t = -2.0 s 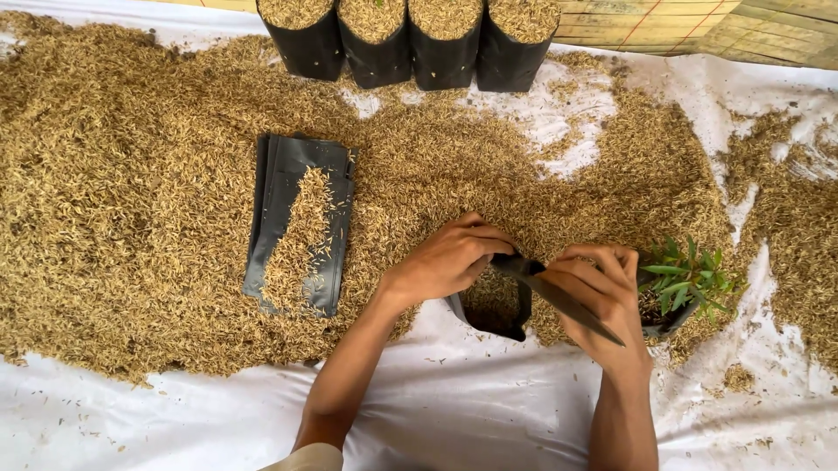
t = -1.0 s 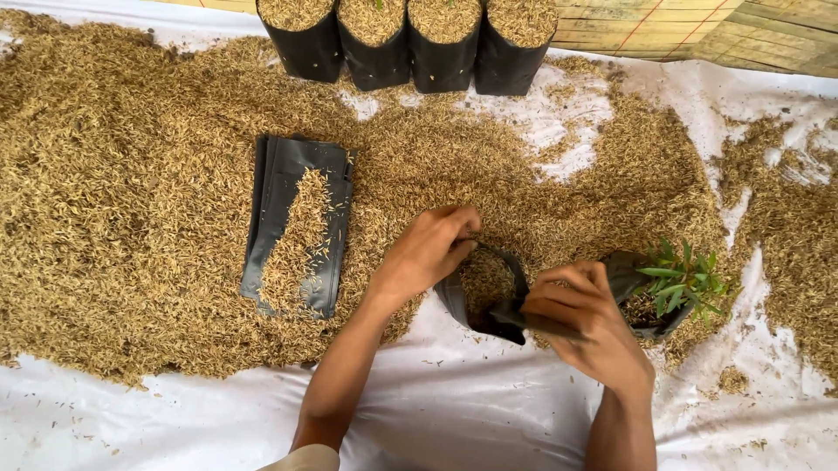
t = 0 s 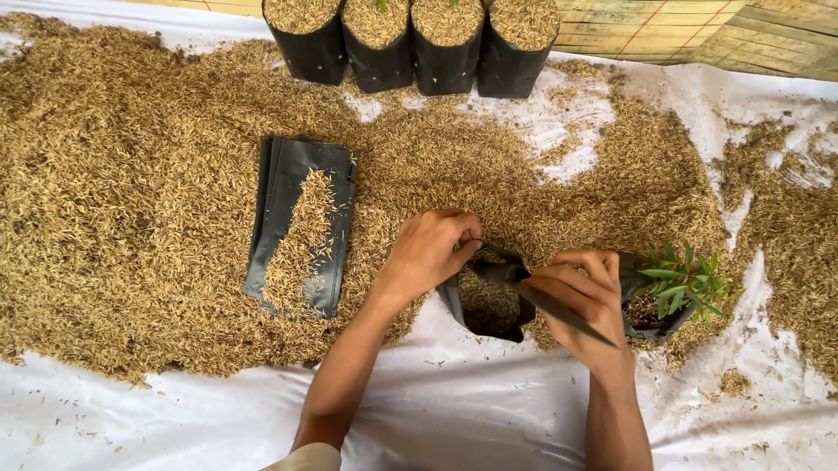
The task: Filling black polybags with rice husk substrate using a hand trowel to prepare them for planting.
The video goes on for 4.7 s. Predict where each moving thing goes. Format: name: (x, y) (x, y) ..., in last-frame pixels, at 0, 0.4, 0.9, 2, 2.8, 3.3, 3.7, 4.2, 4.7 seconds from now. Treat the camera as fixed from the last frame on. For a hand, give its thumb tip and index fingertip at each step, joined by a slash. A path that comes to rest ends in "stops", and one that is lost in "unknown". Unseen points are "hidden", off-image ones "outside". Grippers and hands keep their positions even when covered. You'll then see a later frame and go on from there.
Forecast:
dark hand trowel: (530, 290) (527, 282) (519, 319) (545, 289) (551, 315) (525, 305) (543, 298) (526, 275) (521, 285)
left hand: (465, 245)/(474, 238) (464, 244)/(473, 239) (465, 244)/(473, 240) (462, 240)/(471, 239) (466, 243)/(475, 238) (469, 245)/(479, 238) (466, 257)/(493, 251) (468, 257)/(497, 247) (472, 257)/(499, 246)
right hand: (523, 286)/(524, 288) (521, 278)/(520, 280) (507, 312)/(506, 309) (539, 293)/(545, 289) (546, 320)/(557, 322) (524, 305)/(528, 309) (536, 298)/(535, 301) (522, 276)/(525, 279) (514, 281)/(520, 289)

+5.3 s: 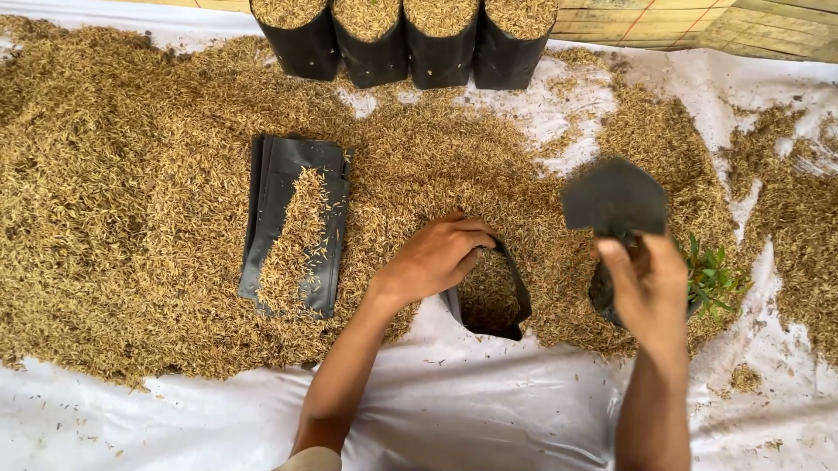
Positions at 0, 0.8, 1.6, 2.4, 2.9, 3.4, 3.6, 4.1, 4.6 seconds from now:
dark hand trowel: (615, 213) (557, 320) (524, 267) (561, 134) (451, 141) (516, 135) (565, 109) (549, 155) (586, 174)
open black polybag: (488, 289) (469, 297) (467, 291) (480, 284) stops
left hand: (471, 252)/(486, 247) (433, 246)/(450, 259) (430, 249)/(446, 261) (463, 233)/(476, 231) (466, 244)/(482, 236) (466, 244)/(480, 236) (469, 239)/(479, 233) (467, 236)/(478, 232) (458, 245)/(464, 240)
right hand: (601, 241)/(602, 225) (580, 333)/(589, 359) (546, 268)/(547, 262) (608, 162)/(604, 132) (458, 152)/(440, 129) (546, 133)/(523, 120) (613, 114)/(595, 97) (569, 156)/(556, 148) (604, 156)/(605, 172)

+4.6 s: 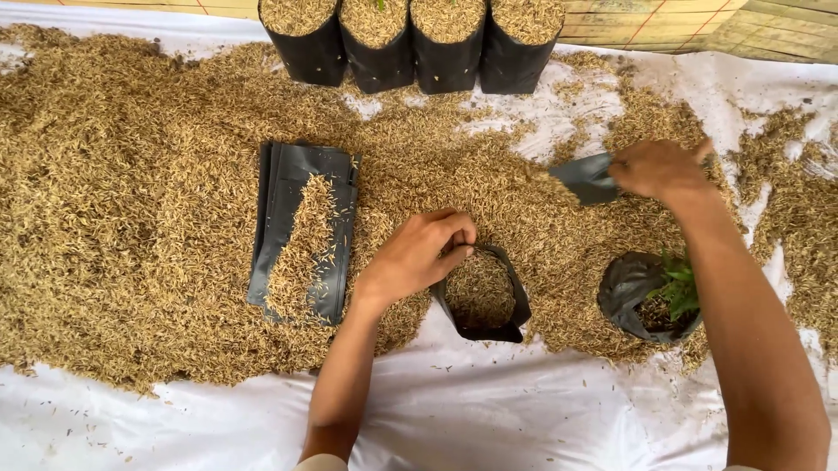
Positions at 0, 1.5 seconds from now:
dark hand trowel: (592, 178) (536, 267)
right hand: (610, 161)/(611, 177) (559, 267)/(576, 269)

